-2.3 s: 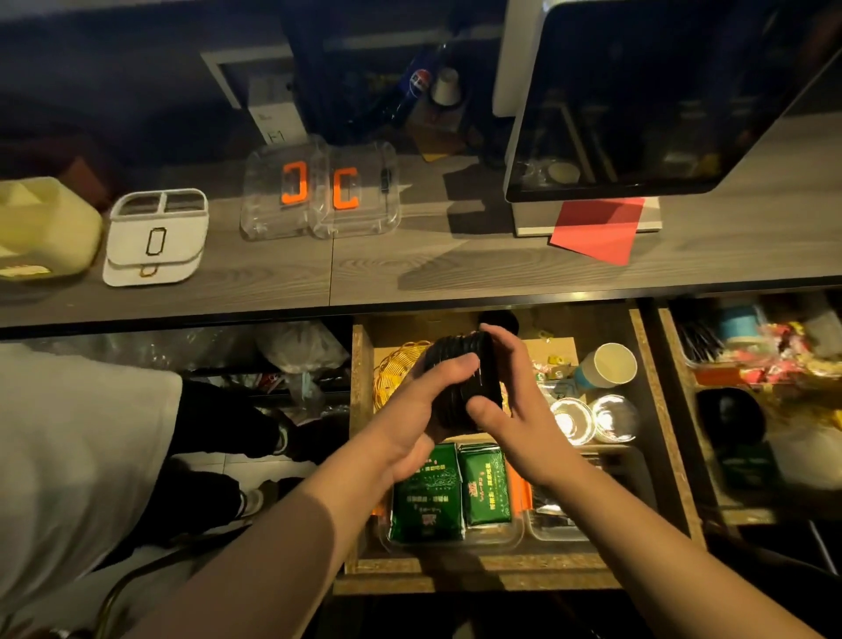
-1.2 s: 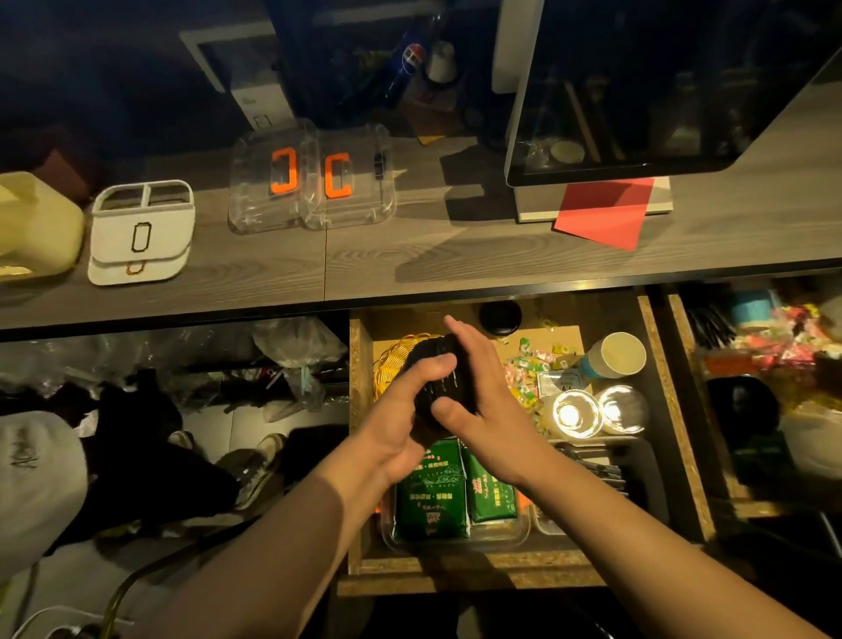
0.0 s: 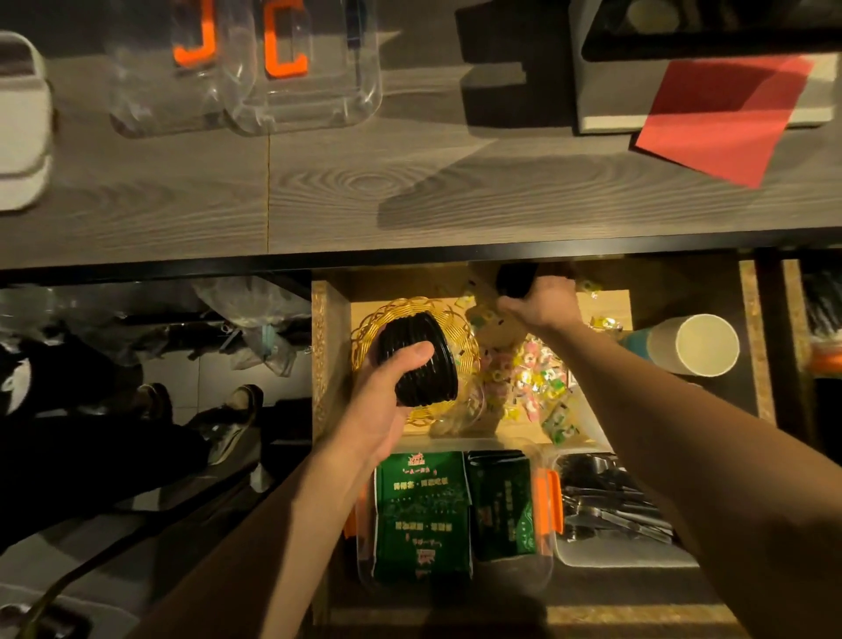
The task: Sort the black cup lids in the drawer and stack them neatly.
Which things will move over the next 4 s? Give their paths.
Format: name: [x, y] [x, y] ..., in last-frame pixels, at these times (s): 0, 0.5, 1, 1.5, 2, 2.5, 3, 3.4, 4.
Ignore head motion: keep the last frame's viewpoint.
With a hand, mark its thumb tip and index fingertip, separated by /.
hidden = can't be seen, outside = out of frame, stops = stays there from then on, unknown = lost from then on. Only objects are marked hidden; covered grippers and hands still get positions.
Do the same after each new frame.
large stack of black cup lids: [418, 361] [436, 383] [468, 499] [567, 534] [609, 524] [621, 468] [549, 419] [529, 409] [531, 393]
small stack of black cup lids: [517, 279] [580, 379] outside outside hidden hidden hidden hidden hidden
left hand: [436, 355]/[424, 331] [471, 375]/[436, 333] [523, 466]/[468, 355] [507, 379]/[498, 331] [591, 422]/[539, 345] [508, 334]/[534, 363] [543, 390]/[526, 359] [521, 395]/[503, 360] [528, 387]/[508, 347]
right hand: [500, 297]/[527, 305] [548, 370]/[554, 294] [527, 531]/[523, 339] [643, 461]/[552, 355] [622, 441]/[561, 321] [597, 429]/[600, 315] [579, 386]/[574, 323] [548, 396]/[552, 404] [543, 416]/[529, 393]

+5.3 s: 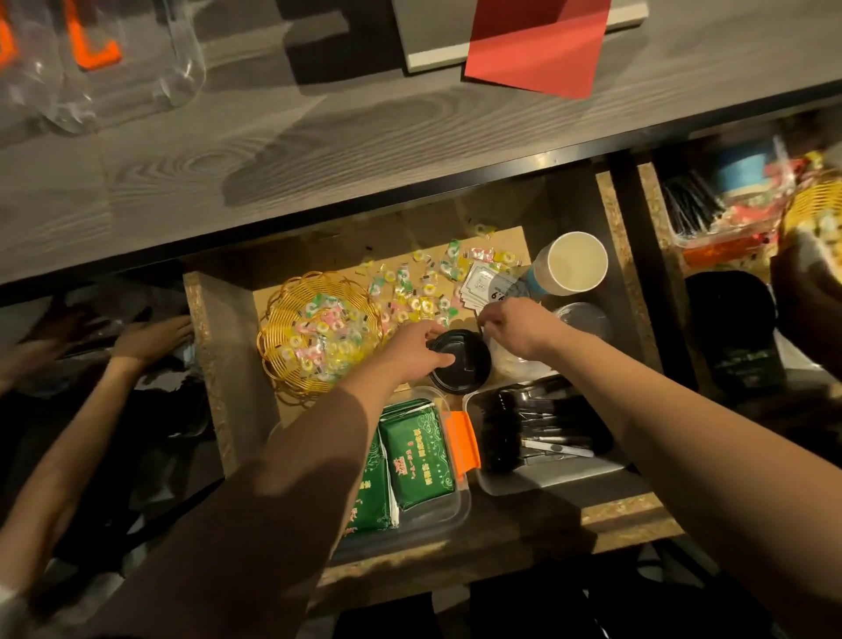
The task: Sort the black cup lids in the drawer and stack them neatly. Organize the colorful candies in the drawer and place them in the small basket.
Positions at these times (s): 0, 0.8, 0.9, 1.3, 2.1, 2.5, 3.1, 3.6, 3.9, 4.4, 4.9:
stack of clear plastic cups: [518, 358] [492, 358] [489, 358] [474, 358] stops
handful of colorful wrapped candies: hidden hidden hidden [407, 288] [289, 336] [327, 321] hidden hidden hidden hidden hidden
handful of colorful wrapped candies: hidden hidden hidden hidden hidden hidden hidden [417, 298] [399, 286] [309, 316] hidden
left hand: [454, 362]/[444, 330] [413, 328]/[399, 265] [409, 326]/[398, 267] [407, 291]/[406, 278] [299, 337]/[286, 326] [333, 323]/[331, 310] [402, 339]/[391, 291] [384, 308]/[401, 307] [375, 277]/[374, 270] [286, 322]/[297, 309] [390, 327]/[404, 291]
right hand: [488, 321]/[482, 323] [426, 317]/[415, 263] [428, 317]/[413, 269] [430, 291]/[426, 278] [320, 332]/[321, 317] [387, 280]/[385, 282] [413, 336]/[399, 276] [427, 289]/[418, 283] [419, 278]/[415, 274] [315, 334]/[315, 303] [448, 315]/[438, 269]

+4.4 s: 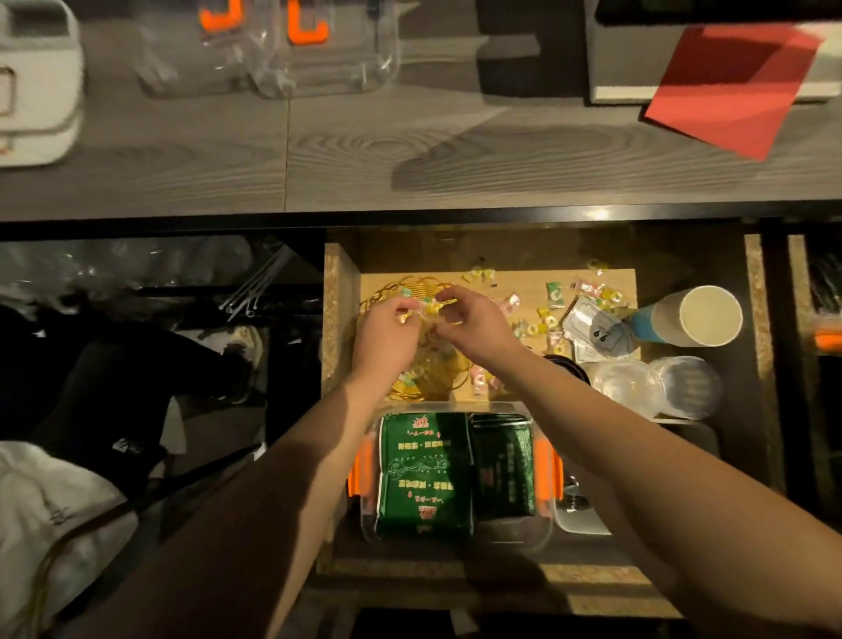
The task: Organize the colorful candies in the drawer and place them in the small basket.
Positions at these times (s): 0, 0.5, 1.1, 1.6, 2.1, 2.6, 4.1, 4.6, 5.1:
small yellow wicker basket: [416, 336] [416, 336] [416, 336] [416, 336] [416, 336] [416, 331] [414, 309] stops
stack of clear plastic cups: [626, 387] [626, 387] [626, 387] [626, 387] [626, 387] [626, 387] [659, 370] [642, 393] [627, 390]
handful of colorful wrapped candies: hidden [524, 335] [526, 318] [527, 303] [432, 313] hidden hidden hidden hidden
left hand: [409, 309]/[420, 299] [495, 337]/[515, 306] [519, 345]/[518, 308] [527, 315]/[528, 299] [429, 329]/[431, 305] [442, 377]/[429, 360] [591, 335]/[586, 334] [537, 320]/[531, 325] [521, 326]/[515, 322]
right hand: [432, 327]/[434, 298] [548, 339]/[545, 293] [528, 333]/[523, 302] [533, 310]/[533, 301] [439, 330]/[441, 313] [473, 339]/[476, 350] [622, 395]/[652, 323] [608, 416]/[629, 348] [603, 333]/[616, 314]

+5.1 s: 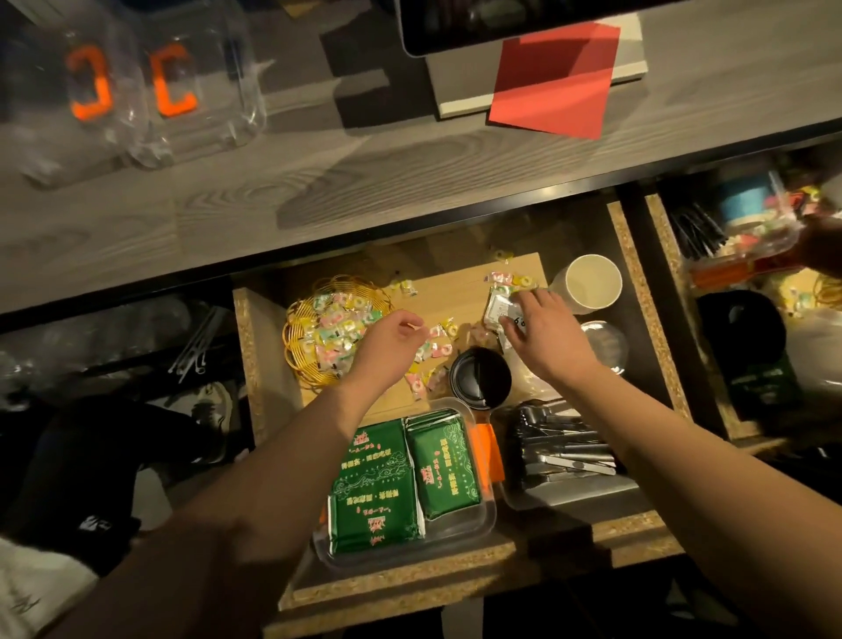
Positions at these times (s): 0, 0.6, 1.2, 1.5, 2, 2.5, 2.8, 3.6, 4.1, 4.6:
left hand: [428, 327]/[425, 324] [416, 312]/[417, 272] [428, 312]/[427, 304] [395, 305]/[387, 296] [326, 339]/[307, 321] [418, 366]/[423, 338] [414, 369]/[424, 333] [419, 344]/[429, 335] [336, 348]/[333, 331] [362, 333]/[352, 314]
right hand: [502, 317]/[514, 297] [492, 277]/[505, 255] [478, 276]/[470, 267] [444, 277]/[443, 271] [359, 308]/[357, 295] [439, 323]/[443, 303] [435, 343]/[430, 311] [451, 310]/[451, 309] [374, 320]/[377, 310] [405, 298]/[425, 281]

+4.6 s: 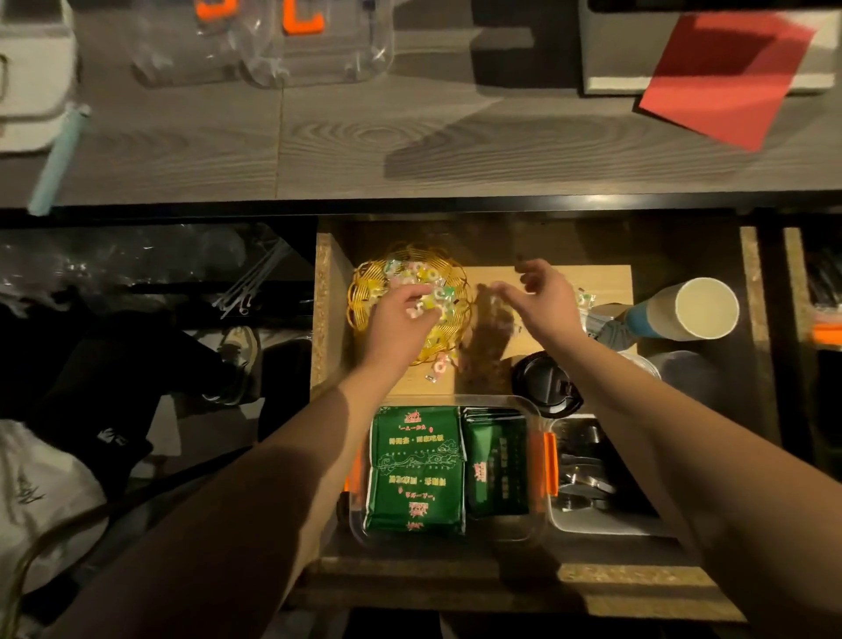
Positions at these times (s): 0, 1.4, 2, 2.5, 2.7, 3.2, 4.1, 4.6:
small yellow wicker basket: [409, 304] [409, 304] [409, 304] [409, 304] [409, 304] [409, 304] [415, 297] [538, 273]
left hand: [441, 308]/[433, 286] [505, 279]/[502, 276] [419, 293]/[416, 283] [519, 330]/[518, 304] [504, 335]/[511, 320] [510, 297]/[502, 286] [397, 304]/[355, 285] [478, 282]/[476, 270]
right hand: [495, 282]/[515, 270] [543, 287]/[551, 286] [485, 267]/[484, 269] [532, 276]/[536, 254] [532, 283]/[528, 273] [529, 266]/[524, 264] [474, 290]/[471, 300] [600, 270]/[596, 272]

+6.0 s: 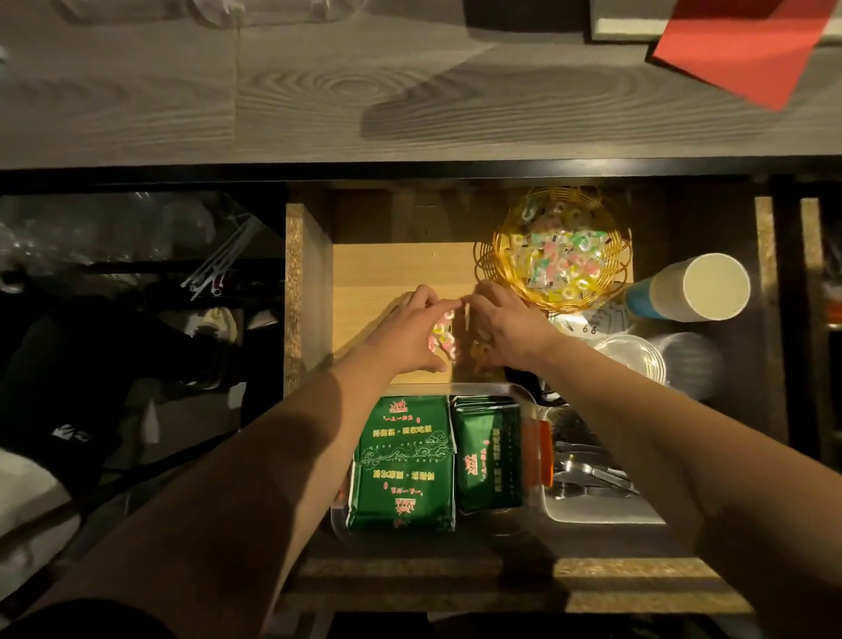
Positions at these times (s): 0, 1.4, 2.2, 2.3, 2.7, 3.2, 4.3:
large stack of black cup lids: [531, 382] [531, 382] [531, 382] [531, 382] [539, 370] [535, 361] [383, 314]
handful of colorful wrapped candies: [447, 337] [520, 255] hidden hidden hidden hidden hidden
left hand: [446, 369]/[457, 297] [502, 257]/[506, 238] [500, 318]/[494, 306] [519, 332]/[511, 322] [533, 367]/[515, 340] [533, 348]/[518, 329] [380, 290]/[361, 256]
right hand: [481, 361]/[470, 293] [565, 254]/[574, 253] [541, 299]/[548, 300] [541, 325]/[553, 323] [550, 380]/[565, 358] [544, 366]/[550, 334] [399, 287]/[422, 293]

